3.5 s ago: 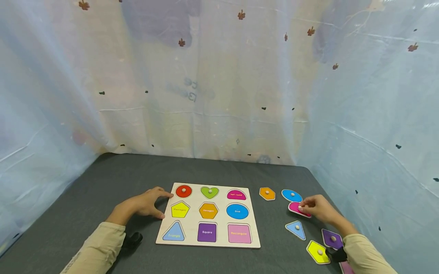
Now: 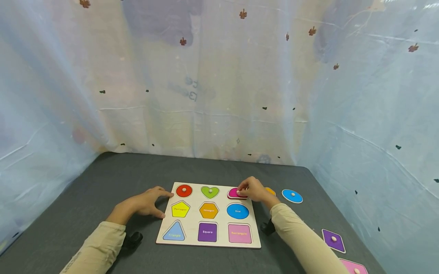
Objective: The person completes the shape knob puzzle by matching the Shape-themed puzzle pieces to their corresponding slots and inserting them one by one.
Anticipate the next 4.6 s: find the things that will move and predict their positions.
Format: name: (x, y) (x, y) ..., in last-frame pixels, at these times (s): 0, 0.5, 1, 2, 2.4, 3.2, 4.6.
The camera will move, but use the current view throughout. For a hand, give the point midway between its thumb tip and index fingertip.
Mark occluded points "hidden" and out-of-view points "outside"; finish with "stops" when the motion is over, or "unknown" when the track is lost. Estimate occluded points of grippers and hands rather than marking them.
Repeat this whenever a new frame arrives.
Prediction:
right hand: (235, 193) (234, 195) (234, 195) (235, 193) (242, 190) (259, 188) (292, 216)

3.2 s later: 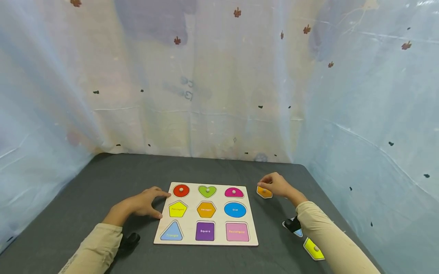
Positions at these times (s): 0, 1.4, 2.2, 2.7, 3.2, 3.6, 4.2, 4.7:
yellow pentagon puzzle piece: (314, 249) (314, 249) (314, 249) (314, 249) (315, 249) (314, 248) (301, 227) (273, 214)
right hand: (256, 186) (288, 213) (306, 232) (314, 247) (314, 250) (315, 252) (299, 229) (272, 216)

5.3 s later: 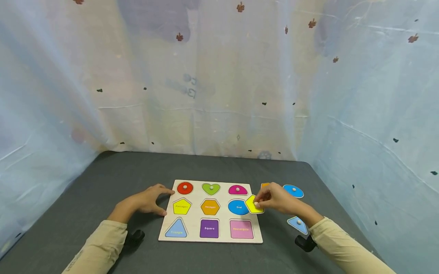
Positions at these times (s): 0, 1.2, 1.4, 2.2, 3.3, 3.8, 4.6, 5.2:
yellow pentagon puzzle piece: (255, 205) (227, 197) (224, 198) (204, 197) (188, 200) (184, 203) (181, 206) (181, 206)
right hand: (253, 207) (224, 199) (220, 199) (200, 197) (185, 201) (181, 203) (179, 206) (178, 207)

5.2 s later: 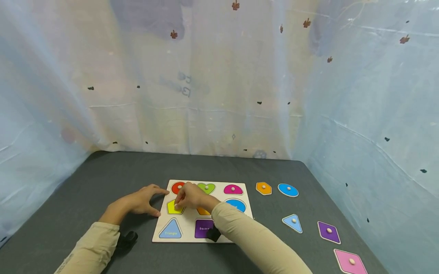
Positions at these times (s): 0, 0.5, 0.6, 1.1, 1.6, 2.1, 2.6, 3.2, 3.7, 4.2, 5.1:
right hand: (172, 208) (172, 208) (172, 208) (176, 204) (187, 194) (201, 188) (215, 185) (233, 183) (243, 181) (250, 181) (260, 184)

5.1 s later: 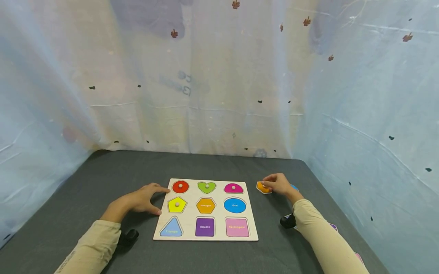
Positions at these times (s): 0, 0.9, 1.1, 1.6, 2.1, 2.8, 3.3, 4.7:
orange hexagon puzzle piece: (264, 187) (264, 187) (264, 187) (264, 187) (264, 185) (260, 181) (254, 182) (238, 188)
right hand: (260, 183) (261, 187) (262, 187) (262, 187) (261, 185) (257, 181) (251, 182) (234, 188)

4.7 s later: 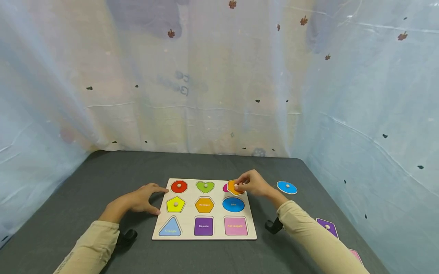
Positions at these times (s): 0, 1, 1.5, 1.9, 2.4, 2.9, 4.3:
orange hexagon puzzle piece: (236, 187) (223, 195) (213, 199) (210, 201) (208, 201) (206, 202) (204, 204)
right hand: (232, 188) (218, 196) (209, 199) (206, 202) (204, 201) (202, 202) (200, 206)

